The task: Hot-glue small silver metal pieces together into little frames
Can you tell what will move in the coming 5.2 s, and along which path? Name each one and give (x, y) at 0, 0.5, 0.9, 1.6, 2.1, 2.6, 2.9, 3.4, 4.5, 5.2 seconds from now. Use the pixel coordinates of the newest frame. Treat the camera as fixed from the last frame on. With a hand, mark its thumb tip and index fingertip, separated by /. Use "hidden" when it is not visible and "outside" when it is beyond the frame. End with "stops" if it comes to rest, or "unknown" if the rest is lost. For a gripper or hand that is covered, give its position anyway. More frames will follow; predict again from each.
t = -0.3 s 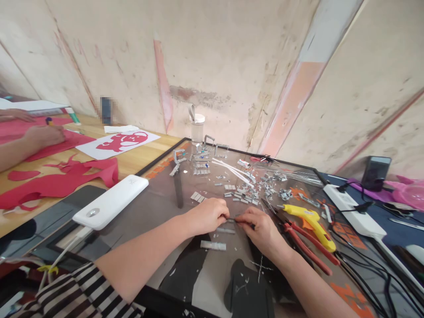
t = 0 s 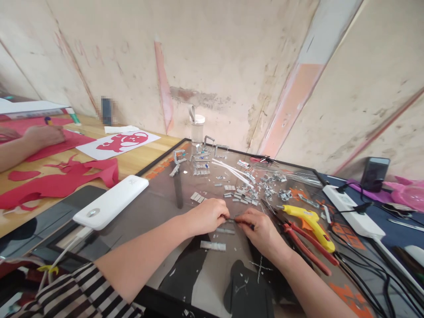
left hand: (224, 218)/(230, 223) (223, 208)/(229, 212) (225, 207)/(231, 210) (225, 222)/(228, 220) (225, 219)/(229, 223) (225, 221)/(230, 224) (226, 213)/(232, 213) (226, 206)/(230, 210) (226, 216)/(228, 219) (225, 222)/(229, 221)
right hand: (242, 223)/(233, 223) (248, 218)/(245, 218) (253, 214)/(256, 220) (241, 223)/(234, 220) (240, 222)/(232, 223) (240, 224)/(233, 219) (244, 219)/(240, 216) (250, 210)/(253, 216) (246, 225)/(240, 224) (243, 226)/(237, 226)

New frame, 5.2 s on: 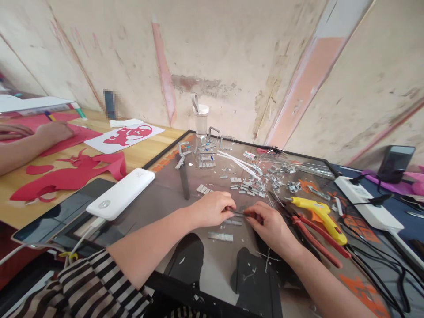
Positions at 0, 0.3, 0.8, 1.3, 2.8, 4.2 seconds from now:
wide silver metal strip: (221, 236) (221, 236) (220, 237) (235, 241) (243, 247) (243, 235)
left hand: (232, 213)/(235, 213) (232, 211)/(236, 212) (233, 204)/(237, 206) (235, 207)/(240, 209) (239, 241)/(240, 234) (238, 240)/(237, 236)
right hand: (250, 217)/(244, 217) (250, 216)/(244, 215) (235, 243)/(231, 241) (248, 237)/(250, 249) (258, 249)/(252, 244) (257, 239)/(252, 238)

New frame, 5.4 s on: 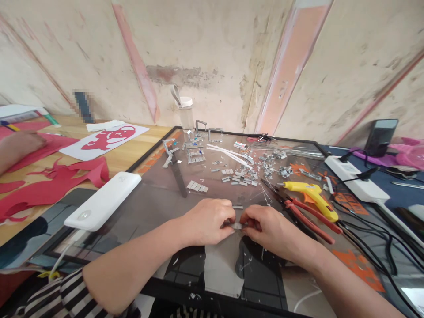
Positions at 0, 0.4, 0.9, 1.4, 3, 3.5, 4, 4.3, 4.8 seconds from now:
yellow hot glue gun: (311, 192) (311, 192) (316, 179) (321, 168) hidden hidden (284, 197) stops
wide silver metal strip: (237, 226) (238, 226) (240, 222) (241, 209) (232, 197) stops
left hand: (231, 228)/(229, 228) (230, 226)/(228, 228) (232, 223)/(232, 224) (243, 210)/(246, 212) (231, 195)/(235, 197) stops
right hand: (250, 229)/(247, 231) (267, 202)/(261, 202) unknown

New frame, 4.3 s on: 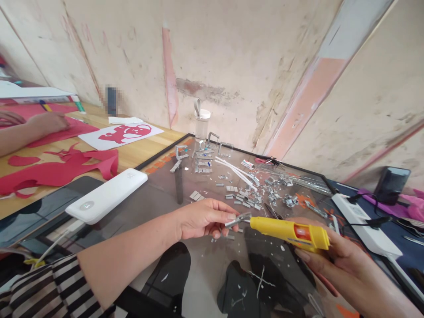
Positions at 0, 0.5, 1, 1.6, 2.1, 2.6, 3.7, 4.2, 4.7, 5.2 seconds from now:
yellow hot glue gun: (295, 232) (292, 231) (294, 231) (296, 231) (296, 236) (284, 244) (273, 245) (271, 245) (272, 244) (277, 247)
wide silver metal strip: (237, 219) (237, 220) (237, 220) (237, 220) (240, 239) (236, 248) stops
left hand: (238, 220)/(241, 220) (238, 220)/(240, 220) (238, 219)/(240, 221) (237, 221)/(240, 220) (233, 241)/(241, 237) (230, 249)/(233, 249) (224, 248)/(224, 252) (224, 249)/(223, 253) (225, 248)/(226, 251) (228, 246)/(229, 250)

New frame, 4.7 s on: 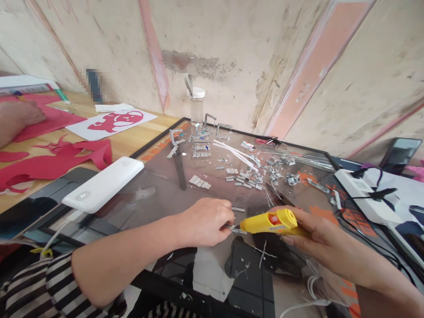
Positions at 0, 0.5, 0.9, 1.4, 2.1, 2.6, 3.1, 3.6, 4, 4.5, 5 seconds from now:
yellow hot glue gun: (273, 222) (278, 223) (278, 223) (277, 222) (277, 220) (274, 225) (295, 204) (320, 197) (313, 200) stops
right hand: (284, 237)/(268, 218) (290, 237)/(272, 216) (288, 235)/(271, 213) (287, 235)/(271, 214) (288, 234)/(272, 214) (288, 239)/(273, 226) (300, 220)/(291, 208) (327, 195)/(316, 199) (318, 198)/(314, 193) (249, 233)/(243, 231) (246, 228)/(240, 234)

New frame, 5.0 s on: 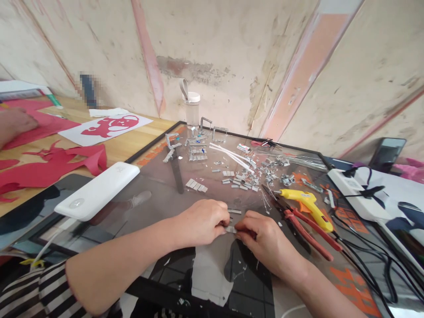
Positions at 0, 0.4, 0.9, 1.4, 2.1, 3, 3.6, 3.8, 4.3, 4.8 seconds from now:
left hand: (222, 228)/(225, 231) (222, 230)/(223, 230) (224, 229)/(222, 236) (222, 231)/(216, 237) (219, 231)/(219, 234) (220, 230)/(219, 238) (216, 200)/(219, 205) (213, 208)/(216, 209) (213, 214)/(216, 214) (213, 214)/(215, 215)
right hand: (243, 230)/(237, 236) (242, 232)/(236, 235) (243, 232)/(239, 237) (242, 233)/(239, 238) (243, 235)/(237, 234) (241, 234)/(236, 239) (251, 220)/(246, 224) (252, 218)/(247, 222) (249, 218)/(245, 221) (251, 214)/(246, 214)

